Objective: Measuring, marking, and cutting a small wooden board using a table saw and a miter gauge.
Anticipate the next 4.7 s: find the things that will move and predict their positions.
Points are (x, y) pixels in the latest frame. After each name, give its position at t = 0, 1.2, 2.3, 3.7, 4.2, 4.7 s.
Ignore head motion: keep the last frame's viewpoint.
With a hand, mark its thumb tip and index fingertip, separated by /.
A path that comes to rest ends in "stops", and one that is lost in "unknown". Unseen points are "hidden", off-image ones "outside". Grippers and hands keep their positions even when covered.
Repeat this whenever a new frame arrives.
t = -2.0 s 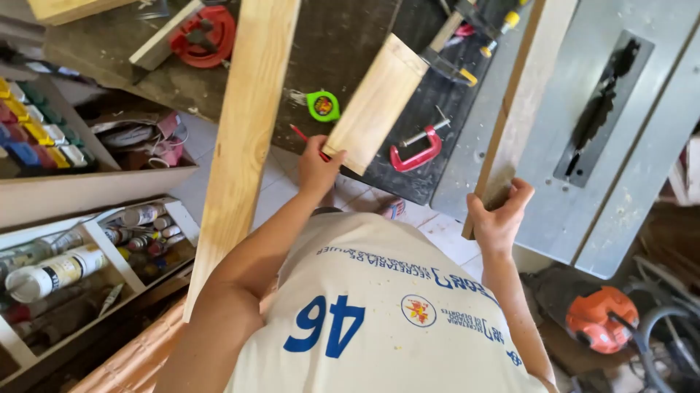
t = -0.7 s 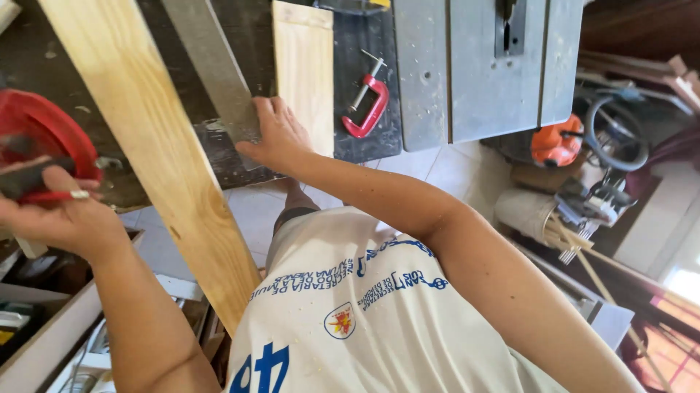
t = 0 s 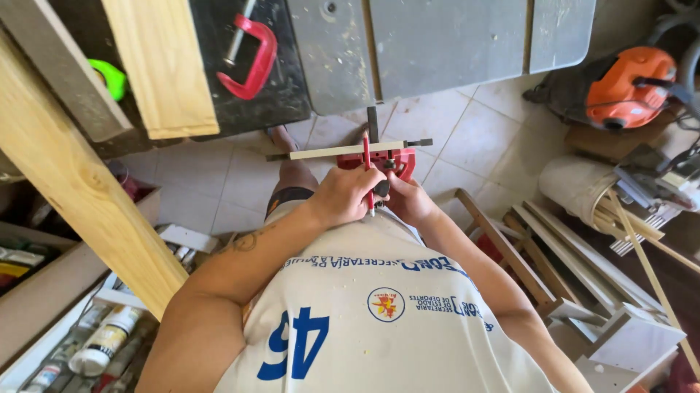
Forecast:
red miter gauge: (381, 162) (382, 125) (373, 76) (344, 25) (355, 40) (364, 53)
red pencil: (367, 169) (365, 139) outside hidden hidden hidden
red C-clamp: (250, 55) (250, 55) (216, 5) outside stops
left hand: (379, 196)/(376, 183) (377, 151)/(384, 145) (236, 30)/(204, 2) unknown
right hand: (387, 174)/(376, 166) (389, 129)/(381, 127) (378, 100)/(371, 102) (346, 70)/(364, 32) (352, 83)/(374, 50) outside

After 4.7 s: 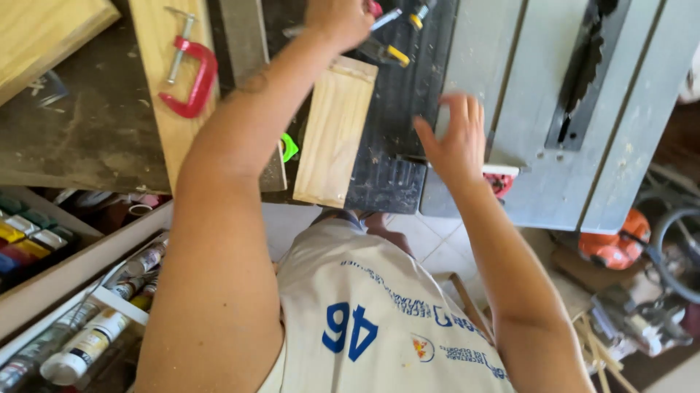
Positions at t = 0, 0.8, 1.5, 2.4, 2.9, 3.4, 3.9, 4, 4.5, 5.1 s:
small pine board: (335, 133) (335, 133) (335, 133) (350, 114) (364, 148) (464, 104) (449, 104) (449, 104) (449, 104) (455, 101)
red pencil: hidden (145, 45) (78, 96) (311, 132) (318, 128) (509, 78) (423, 24) (335, 26) hidden hidden
black and yellow bar clamp with clamped sticks: hidden (280, 54) (167, 103) (135, 89) stops
right hand: (425, 115)/(447, 100) outside/(335, 3) (193, 70)/(207, 59) (414, 44)/(400, 38) (357, 82)/(359, 78) (473, 239)/(468, 241) (434, 190)/(423, 188) (427, 183)/(417, 182) (427, 189)/(418, 188) (426, 185)/(421, 187)

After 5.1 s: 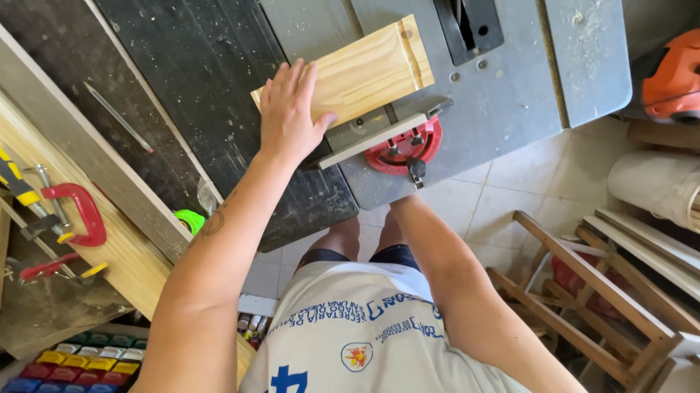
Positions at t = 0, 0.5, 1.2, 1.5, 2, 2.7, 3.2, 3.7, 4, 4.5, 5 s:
small pine board: (345, 76) (374, 95) (392, 92) (394, 90) (395, 90) (398, 93) (398, 96) (396, 93) (391, 78) stops
red miter gauge: (404, 146) (404, 146) (412, 163) (412, 162) (411, 166) (402, 175) (398, 176) (395, 173) (387, 162) (389, 162) (387, 157)
left hand: (334, 113)/(313, 62) (369, 123)/(346, 83) (404, 160)/(390, 96) (404, 157)/(396, 96) (415, 156)/(401, 94) (417, 158)/(408, 97) (411, 158)/(408, 98) (412, 149)/(410, 93) (410, 138)/(406, 83) (409, 135)/(402, 80) (409, 130)/(395, 72)
right hand: (388, 164)/(384, 169) (409, 202)/(439, 180) (419, 189)/(426, 169) (416, 190)/(426, 169) (425, 185)/(425, 167) (427, 183)/(418, 140) (418, 190)/(415, 141) (418, 185)/(412, 140) (411, 176)/(407, 128) (406, 174)/(404, 124) (391, 165)/(404, 118)

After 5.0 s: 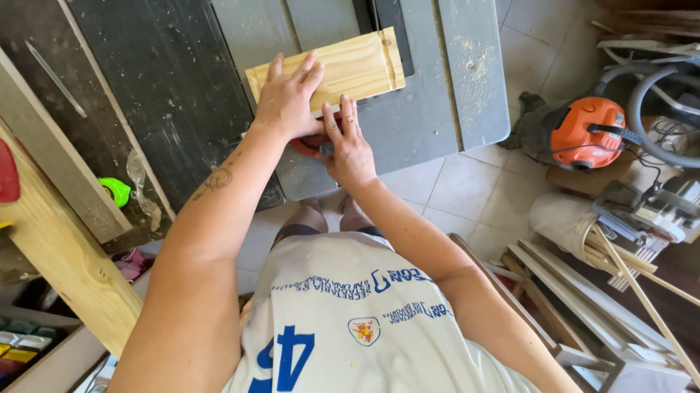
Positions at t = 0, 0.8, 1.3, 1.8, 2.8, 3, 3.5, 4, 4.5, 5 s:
small pine board: (328, 74) (320, 56) (317, 44) (314, 35) (305, 20) (302, 19) (305, 9) (307, 18) (303, 19) (294, 22)
red miter gauge: (313, 142) (315, 127) (311, 120) (307, 113) (302, 97) (299, 94) (312, 78) (307, 91) stops
narrow pine offcut: hidden hidden hidden hidden (381, 8) (381, 8) (381, 8) (381, 8) (410, 0) outside
left hand: (330, 118)/(321, 63) (328, 103)/(317, 47) (325, 93)/(312, 34) (321, 85)/(307, 26) (313, 65)/(300, 4) (311, 61)/outside (312, 70)/(300, 1) (308, 76)/(302, 4) (304, 78)/(300, 6) (308, 77)/(291, 10)
right hand: (316, 151)/(325, 105) (315, 141)/(322, 91) (311, 131)/(317, 80) (310, 125)/(314, 71) (304, 107)/(308, 51) (304, 104)/(306, 46) (405, 113)/(420, 77) (403, 57)/outside (418, 43)/outside (415, 121)/(421, 101)

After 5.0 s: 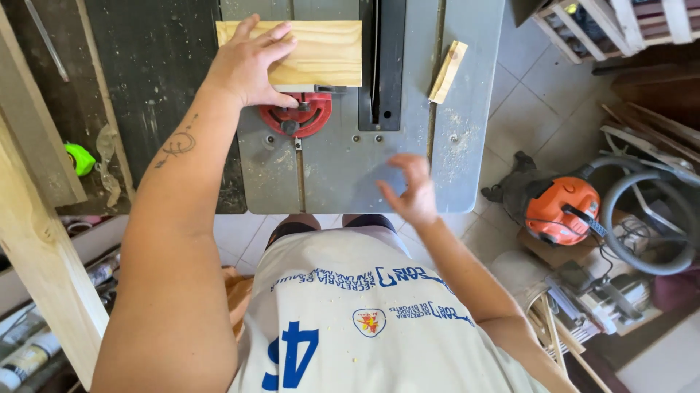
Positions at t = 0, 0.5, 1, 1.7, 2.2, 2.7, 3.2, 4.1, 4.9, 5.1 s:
small pine board: (293, 53) (292, 139) (292, 142) (240, 177) (150, 188) (192, 188) (221, 143) stops
long grey-brown wood strip: (35, 115) (35, 115) (35, 115) (35, 115) (35, 115) (35, 115) (35, 115) (28, 113) outside outside
red miter gauge: (297, 112) (296, 188) (296, 196) stops
green tape measure: (79, 159) (79, 159) (79, 159) (79, 159) (79, 159) (79, 159) (79, 159) (79, 159) (82, 162) (66, 152)
left hand: (293, 108)/(294, 41) (295, 185)/(294, 131) (261, 148)/(246, 113) (230, 180)/(212, 165) (134, 202)/(119, 183) (138, 204)/(124, 186) (168, 166)/(157, 152) (62, 161)/(23, 156) outside outside
right hand: (381, 179)/(390, 163) (325, 200)/(339, 189) (325, 183)/(360, 161) (282, 198)/(293, 178) (238, 216)/(241, 196) (257, 194)/(259, 172) (274, 149)/(285, 130) (150, 177)/(153, 160) (92, 182)/(64, 148) (69, 169)/(55, 145)

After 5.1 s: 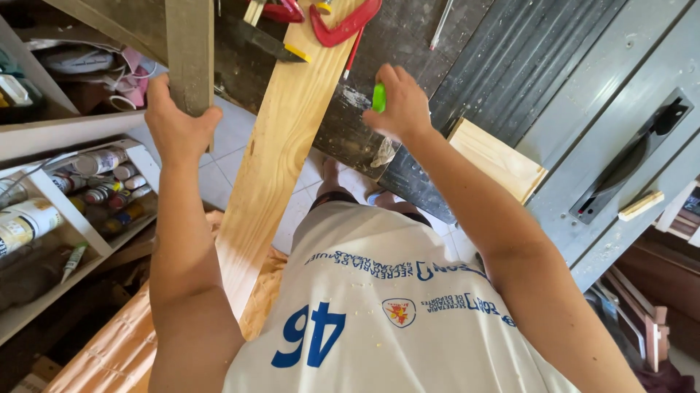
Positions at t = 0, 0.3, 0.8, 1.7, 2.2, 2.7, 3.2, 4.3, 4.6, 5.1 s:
small pine board: (495, 160) (495, 160) (495, 160) (495, 160) (495, 160) (495, 160) (495, 160) (474, 156) stops
red pencil: (353, 50) (354, 51) (384, 52) (465, 206) (495, 223) (492, 206) (442, 124) (439, 100) stops
green tape measure: (380, 97) (363, 63) (388, 88) (484, 217) (520, 218) (499, 229) (528, 213) (517, 202) (522, 199) (524, 198)
left hand: (212, 110)/(178, 83) (220, 102)/(177, 73) (197, 80)/(172, 60) (476, 205)/(472, 202) (499, 236)/(498, 228) (492, 234)/(491, 215) (449, 148)/(438, 142) (441, 116)/(438, 110) stops
right hand: (368, 112)/(379, 87) (349, 65)/(366, 60) (376, 96)/(385, 102) (464, 235)/(484, 201) (524, 219)/(525, 193) (483, 246)/(496, 208) (522, 197)/(530, 199) (521, 175)/(517, 179) (527, 172)/(518, 176) (527, 170)/(518, 177)

